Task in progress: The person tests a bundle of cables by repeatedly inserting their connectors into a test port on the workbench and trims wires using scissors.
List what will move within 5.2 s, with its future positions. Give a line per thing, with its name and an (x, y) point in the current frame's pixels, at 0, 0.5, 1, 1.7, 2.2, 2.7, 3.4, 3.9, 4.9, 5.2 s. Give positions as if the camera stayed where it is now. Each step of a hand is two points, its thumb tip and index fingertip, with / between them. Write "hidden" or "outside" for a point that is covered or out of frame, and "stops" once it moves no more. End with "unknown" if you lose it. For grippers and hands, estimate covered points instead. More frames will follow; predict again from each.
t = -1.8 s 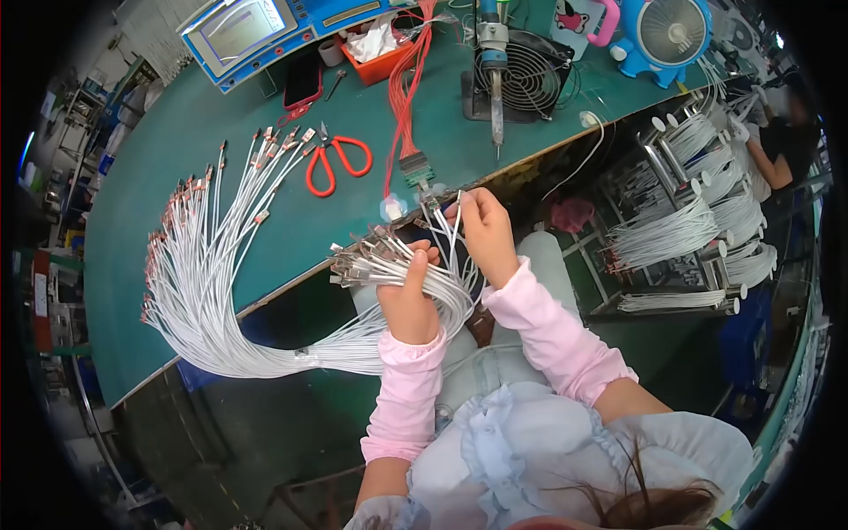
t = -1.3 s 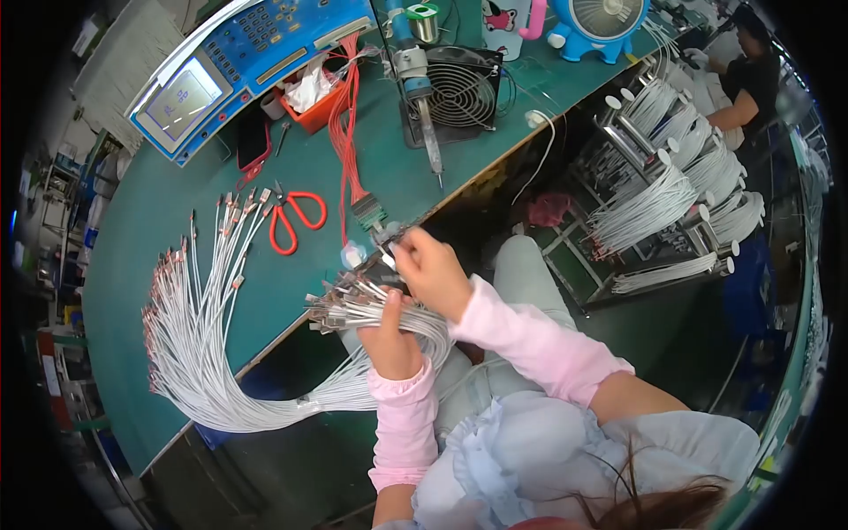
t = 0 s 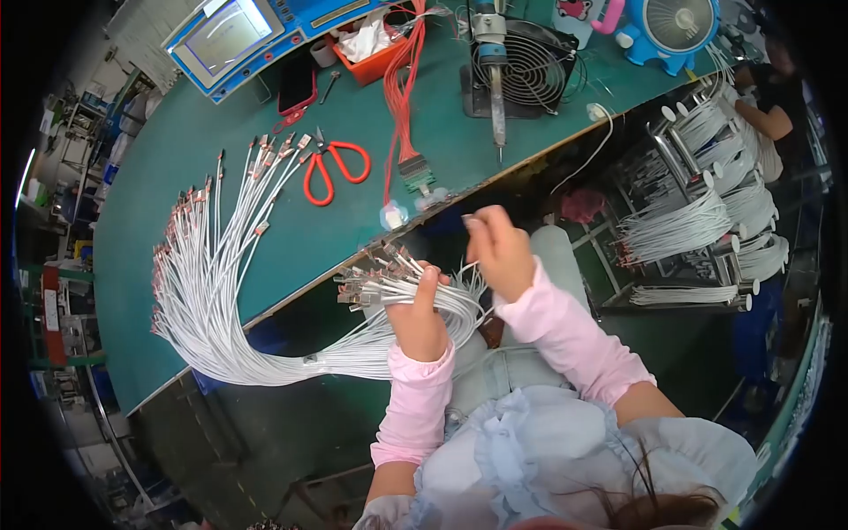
bundle of white cables: (313, 364) (309, 363) (304, 361) (300, 356) (309, 350) (309, 347) (285, 335) (365, 317) (366, 374) (343, 377)
left hand: (429, 272)/(418, 265) (430, 270)/(420, 263) (425, 269)/(415, 262) (425, 271)/(412, 258) (430, 268)/(413, 249) (444, 264)/(424, 243) (416, 257)/(418, 254) (417, 254)/(421, 252) (453, 280)/(427, 256) (466, 314)/(450, 297)
right hand: (476, 220)/(477, 225) (439, 209)/(441, 225) (439, 210)/(441, 225) (441, 208)/(440, 224) (442, 206)/(438, 218) (442, 241)/(444, 237) (442, 202)/(444, 213) (449, 241)/(458, 251) (459, 268)/(446, 274) (468, 252)/(460, 267)

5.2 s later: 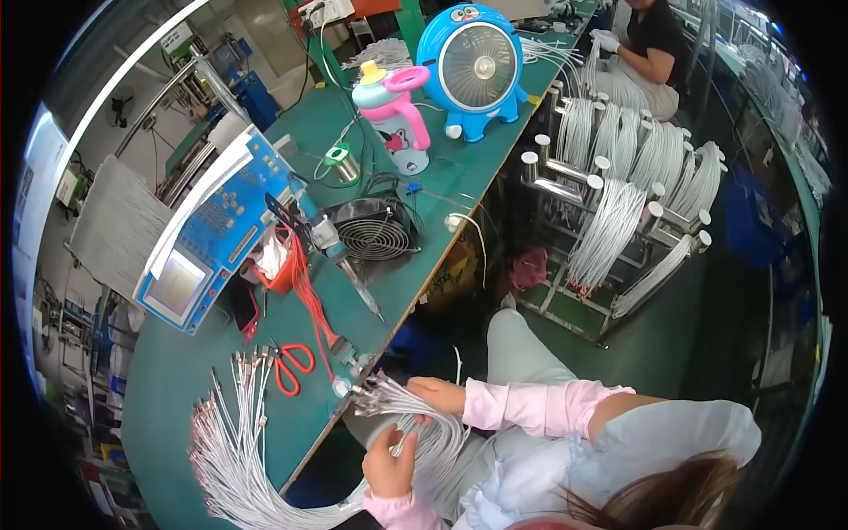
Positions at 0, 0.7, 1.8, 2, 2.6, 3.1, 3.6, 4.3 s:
bundle of white cables: (355, 503) (352, 509) (341, 507) (340, 507) (337, 508) (341, 510) (380, 477) (412, 441)
left hand: (412, 433)/(399, 425) (635, 494)/(672, 440) (708, 508)/(727, 487) (685, 500)/(708, 473) outside outside outside outside/(673, 525)
right hand: (406, 387)/(409, 398) (413, 388)/(412, 403) (416, 395)/(418, 409) (416, 393)/(418, 407) (415, 392)/(418, 405) (415, 395)/(416, 403) (427, 388)/(424, 398) (430, 383)/(425, 399)

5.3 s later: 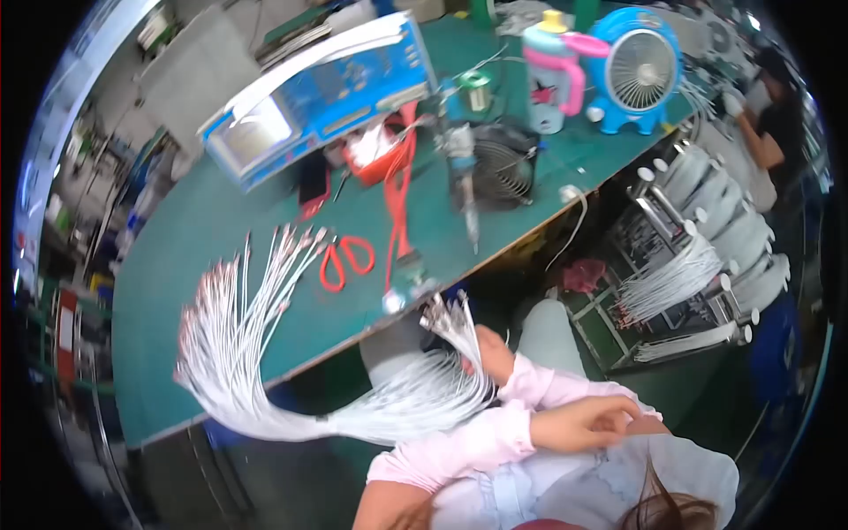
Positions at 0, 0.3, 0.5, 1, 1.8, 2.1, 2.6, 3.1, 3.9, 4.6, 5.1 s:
bundle of white cables: (325, 424) (325, 422) (324, 420) (320, 413) (322, 417) (353, 427) (350, 426) (327, 409) (321, 405) (318, 411) (320, 413)
left hand: (611, 448)/(636, 425) (421, 381)/(416, 362) (433, 355)/(428, 340) (396, 346)/(402, 338) (414, 349)/(405, 339) (413, 351)/(412, 345) (426, 349)/(423, 339) (425, 335)/(416, 322) (414, 337)/(408, 328) (431, 345)/(423, 334) (413, 343)/(404, 332)
right hand: (468, 334)/(460, 344) (452, 337)/(446, 347) (432, 348)/(432, 352) (435, 301)/(437, 311) (455, 359)/(446, 338) (655, 505)/(631, 510) (533, 329)/(527, 316) (435, 323)/(434, 317) (427, 297)/(431, 310) (421, 300)/(427, 299) (427, 296)/(429, 310)

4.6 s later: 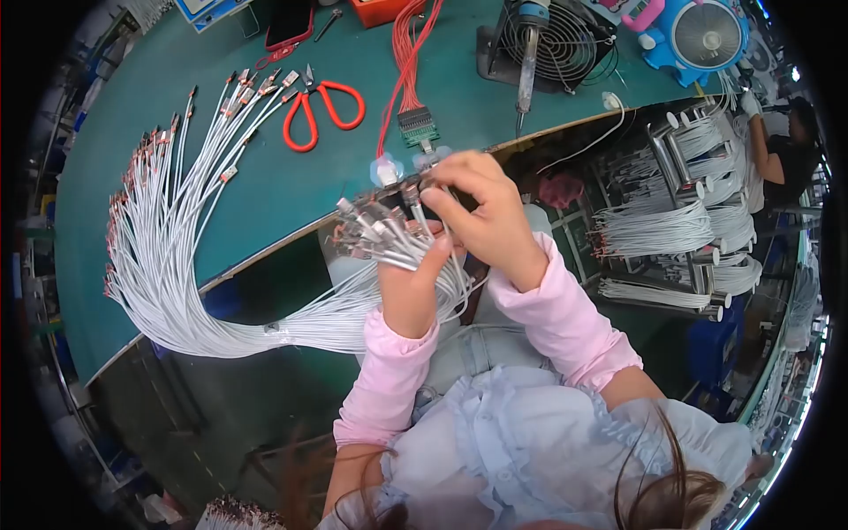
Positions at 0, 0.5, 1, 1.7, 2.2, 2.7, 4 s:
left hand: (441, 239)/(427, 222) (415, 233)/(399, 216) (414, 231)/(400, 220) (429, 241)/(415, 228) (413, 240)/(393, 225) (416, 243)/(397, 227) (429, 252)/(414, 235)
right hand: (444, 172)/(449, 172) (442, 169)/(439, 189) (438, 165)/(434, 189) (442, 173)/(446, 177) (441, 163)/(441, 181) (434, 171)/(437, 192) (433, 170)/(435, 201)

